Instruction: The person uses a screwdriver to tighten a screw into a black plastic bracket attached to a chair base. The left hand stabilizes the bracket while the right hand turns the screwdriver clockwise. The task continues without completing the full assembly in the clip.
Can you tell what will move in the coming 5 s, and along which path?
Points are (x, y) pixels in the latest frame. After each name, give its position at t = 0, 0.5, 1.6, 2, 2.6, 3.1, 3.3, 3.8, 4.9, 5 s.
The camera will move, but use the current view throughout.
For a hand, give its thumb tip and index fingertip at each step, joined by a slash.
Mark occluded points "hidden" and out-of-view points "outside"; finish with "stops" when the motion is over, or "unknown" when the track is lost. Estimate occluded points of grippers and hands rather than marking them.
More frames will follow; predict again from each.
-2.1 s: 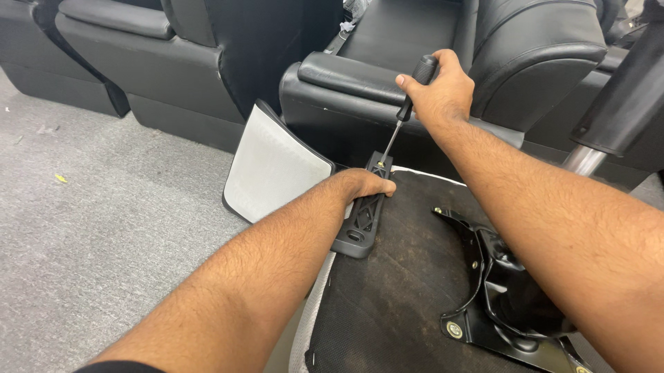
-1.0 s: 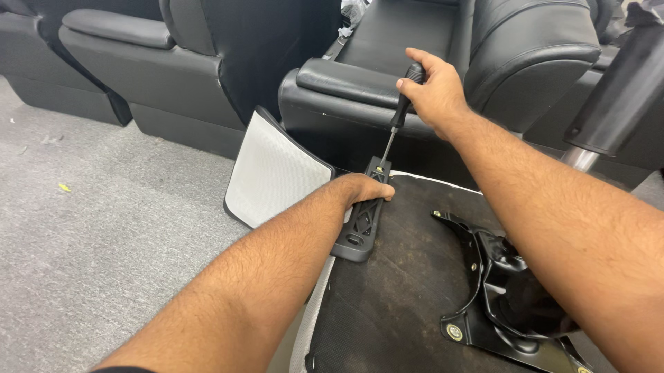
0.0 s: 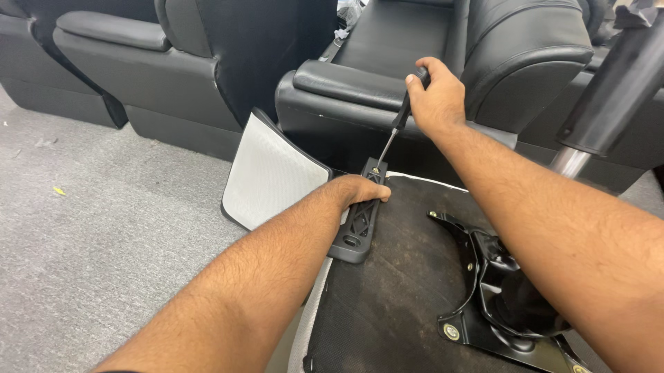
black-handled screwdriver: (402, 117) (402, 117) (402, 118) (399, 118) (398, 119) (405, 109) (409, 106) (397, 116) (404, 118) (398, 116)
right hand: (409, 78)/(419, 64) (415, 79)/(420, 59) (403, 79)/(423, 70) (410, 78)/(413, 62) (401, 86)/(411, 71) (409, 89)/(422, 58) (409, 84)/(427, 55) (391, 94)/(409, 63) (414, 96)/(432, 68) (400, 92)/(422, 60)

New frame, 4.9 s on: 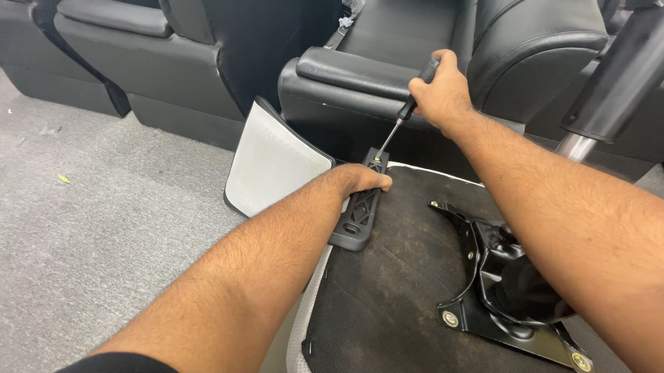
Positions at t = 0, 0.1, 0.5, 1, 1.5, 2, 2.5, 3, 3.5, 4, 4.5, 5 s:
right hand: (417, 85)/(436, 56) (403, 81)/(425, 47) (401, 82)/(418, 54) (399, 63)/(418, 50) (410, 68)/(419, 53) (406, 59)/(419, 51) (390, 65)/(404, 51) (410, 62)/(412, 46) (398, 70)/(411, 56) (400, 71)/(412, 54) (403, 75)/(396, 55) (401, 75)/(406, 48)

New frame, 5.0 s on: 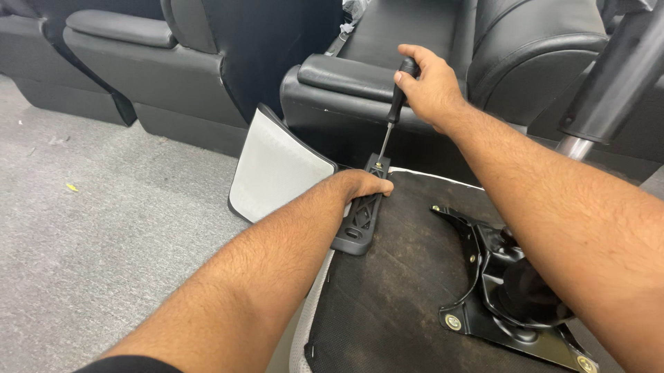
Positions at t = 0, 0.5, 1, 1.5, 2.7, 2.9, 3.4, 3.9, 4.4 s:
right hand: (401, 80)/(405, 55) (400, 68)/(414, 56) (392, 66)/(403, 48) (407, 67)/(414, 50) (409, 69)/(408, 52) (393, 71)/(402, 47) (407, 69)/(410, 56) (411, 68)/(415, 51) (416, 72)/(429, 37)

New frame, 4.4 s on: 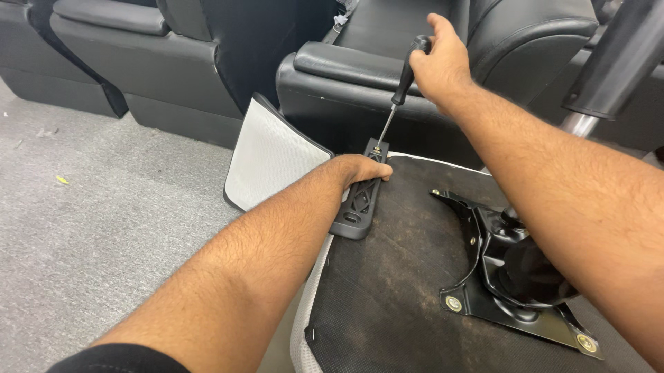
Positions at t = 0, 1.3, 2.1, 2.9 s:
right hand: (417, 53)/(430, 17) (406, 57)/(416, 48) (418, 50)/(424, 26) (401, 54)/(411, 33)

